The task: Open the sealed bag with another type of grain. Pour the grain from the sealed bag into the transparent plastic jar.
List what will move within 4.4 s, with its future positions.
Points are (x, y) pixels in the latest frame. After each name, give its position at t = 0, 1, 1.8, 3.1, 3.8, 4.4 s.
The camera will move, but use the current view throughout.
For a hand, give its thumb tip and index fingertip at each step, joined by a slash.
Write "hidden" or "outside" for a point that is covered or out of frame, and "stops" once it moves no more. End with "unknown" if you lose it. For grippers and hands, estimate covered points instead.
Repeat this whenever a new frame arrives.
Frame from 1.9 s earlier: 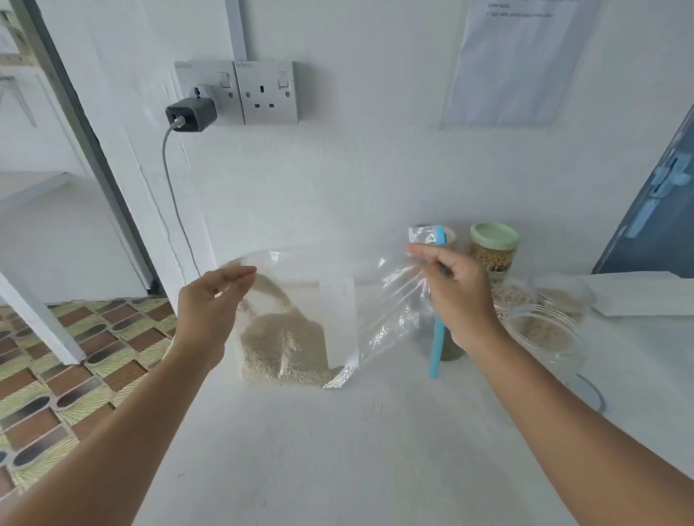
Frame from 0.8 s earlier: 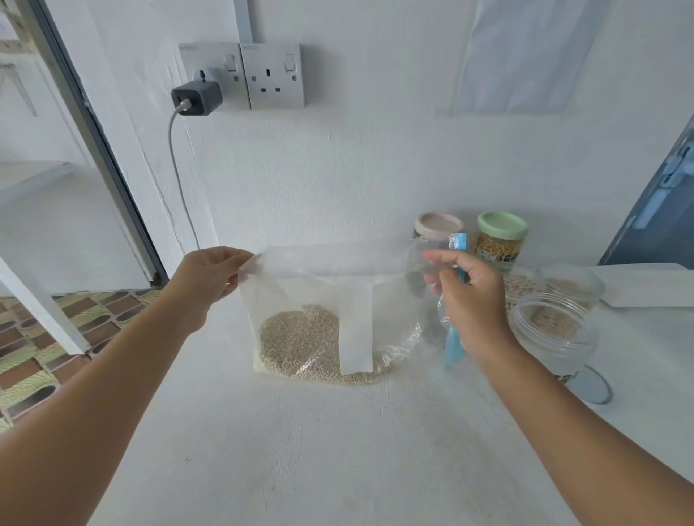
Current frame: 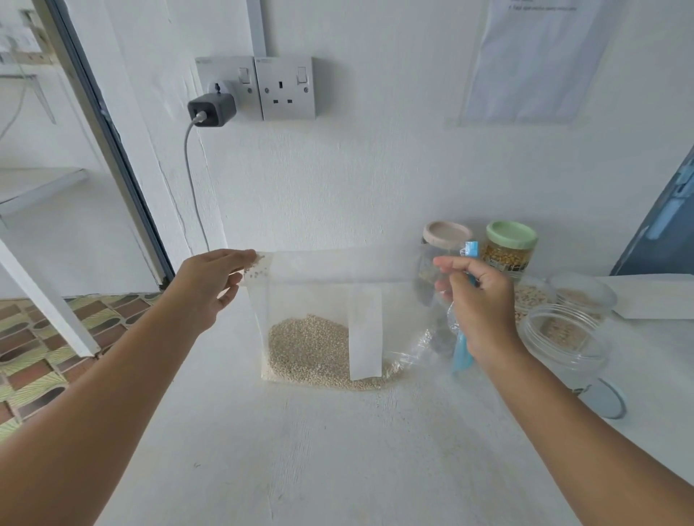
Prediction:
clear zip bag of grain with blue seal: (354, 319) (354, 320) (354, 322) (337, 319) (332, 327) (323, 260)
left hand: (256, 255)/(252, 258) (256, 257)/(249, 266) (259, 265)/(255, 268) (265, 302)/(266, 289) (260, 317)/(269, 302) (226, 242)/(224, 229)
right hand: (458, 279)/(438, 262) (458, 277)/(438, 262) (459, 278)/(439, 264) (425, 297)/(405, 286) (413, 299)/(397, 287) (423, 217)/(411, 203)

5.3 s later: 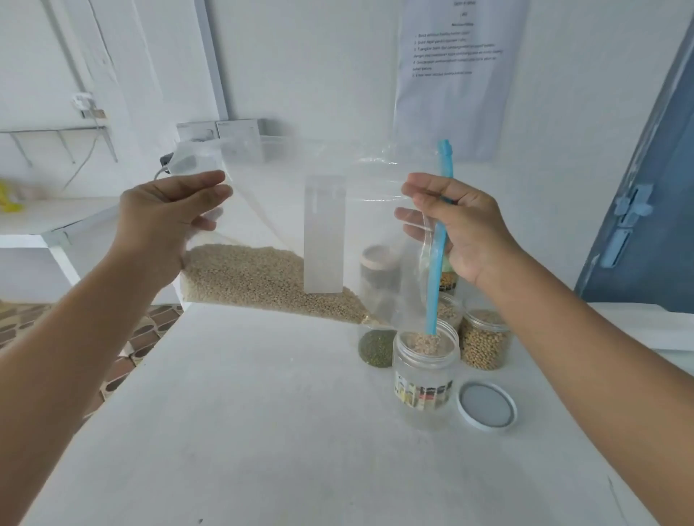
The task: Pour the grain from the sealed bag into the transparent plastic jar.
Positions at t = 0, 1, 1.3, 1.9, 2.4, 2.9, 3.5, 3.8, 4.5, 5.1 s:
clear zip bag of grain with blue seal: (312, 231) (335, 218) (334, 218) (332, 214) (335, 214) stops
left hand: (229, 196)/(223, 184) (267, 164)/(259, 150) (267, 163)/(261, 148) (266, 157)/(263, 142) (273, 153)/(270, 138) (276, 144)/(270, 129) (281, 140)/(275, 125) (278, 139)/(274, 123) stops
right hand: (416, 203)/(410, 183) (439, 212)/(438, 192) (437, 217)/(438, 197) (435, 216)/(436, 197) (439, 219)/(440, 201) stops

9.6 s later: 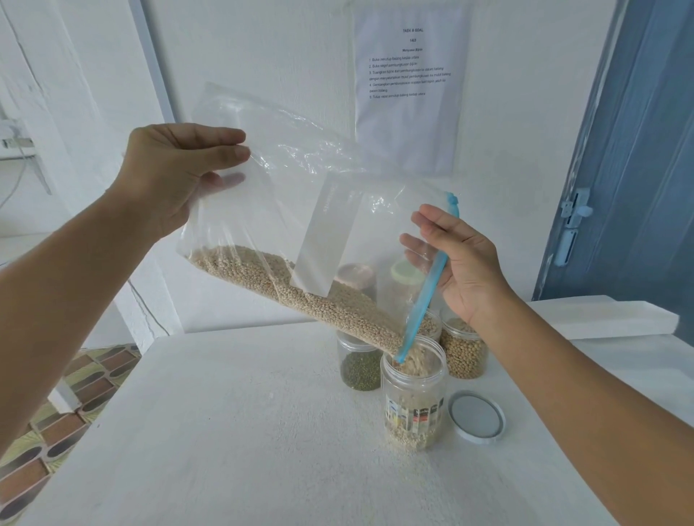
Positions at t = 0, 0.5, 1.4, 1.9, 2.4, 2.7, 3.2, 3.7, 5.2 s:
left hand: (245, 158)/(240, 142) (244, 159)/(239, 143) (250, 161)/(245, 145) (250, 158)/(245, 143) (252, 156)/(248, 139) (254, 150)/(250, 136) (253, 149)/(249, 134) (253, 146)/(248, 129) (256, 139)/(249, 122)

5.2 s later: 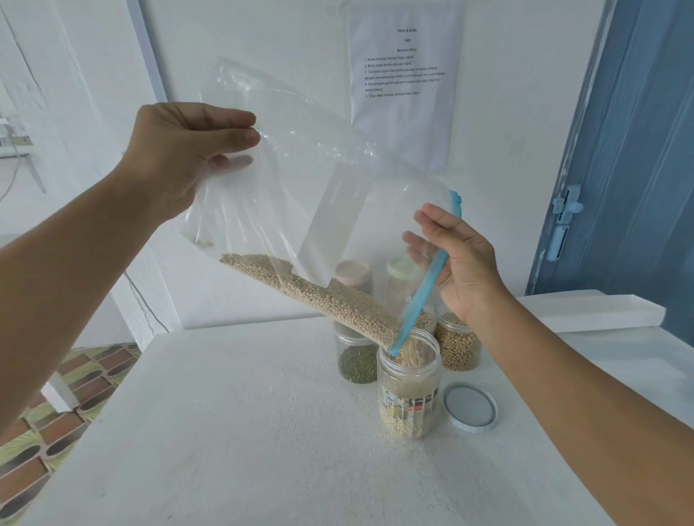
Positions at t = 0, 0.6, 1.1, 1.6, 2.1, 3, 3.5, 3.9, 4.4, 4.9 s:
clear zip bag of grain with blue seal: (318, 216) (323, 217) (325, 217) (328, 217) (327, 215) (330, 212) stops
left hand: (255, 139)/(249, 122) (267, 143)/(261, 127) (271, 142)/(266, 126) (276, 143)/(270, 127) (275, 141)/(271, 125) (281, 134)/(277, 117) (284, 131)/(280, 115) (286, 129)/(282, 113) (285, 130)/(281, 114) (280, 128)/(276, 111)
right hand: (420, 228)/(421, 212) (422, 234)/(424, 219) (424, 239)/(426, 224) (426, 240)/(428, 224) (425, 237)/(427, 222) (425, 237)/(429, 222) (427, 240)/(430, 224) (428, 239)/(430, 224) (429, 240)/(432, 224) (427, 235)/(430, 219)

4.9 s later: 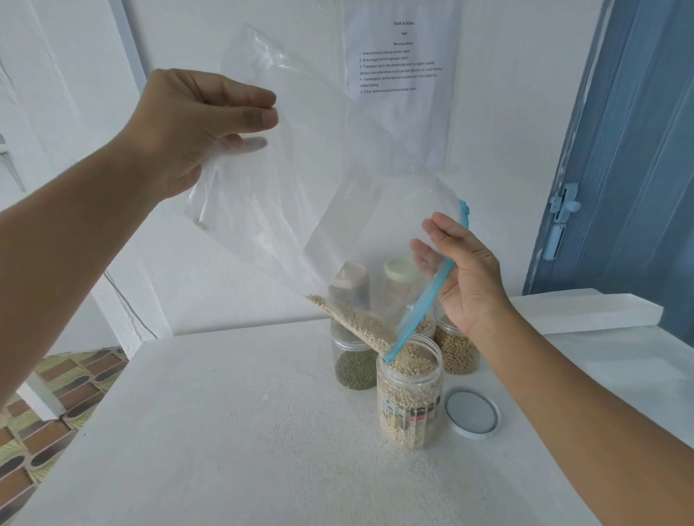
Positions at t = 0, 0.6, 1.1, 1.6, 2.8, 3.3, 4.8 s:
clear zip bag of grain with blue seal: (327, 209) (333, 226) (327, 241) (333, 245) (335, 242) (336, 244) (358, 264)
left hand: (272, 123)/(267, 105) (242, 181)/(268, 145) (241, 212)/(249, 191) (219, 280)/(225, 267) (203, 259)/(203, 248) (205, 259)/(190, 238) (325, 310)/(336, 300)
right hand: (429, 237)/(432, 220) (434, 245)/(438, 228) (429, 250)/(430, 232) (431, 251)/(433, 234) (436, 252)/(438, 237) (435, 255)/(437, 238) (438, 258)/(441, 245)

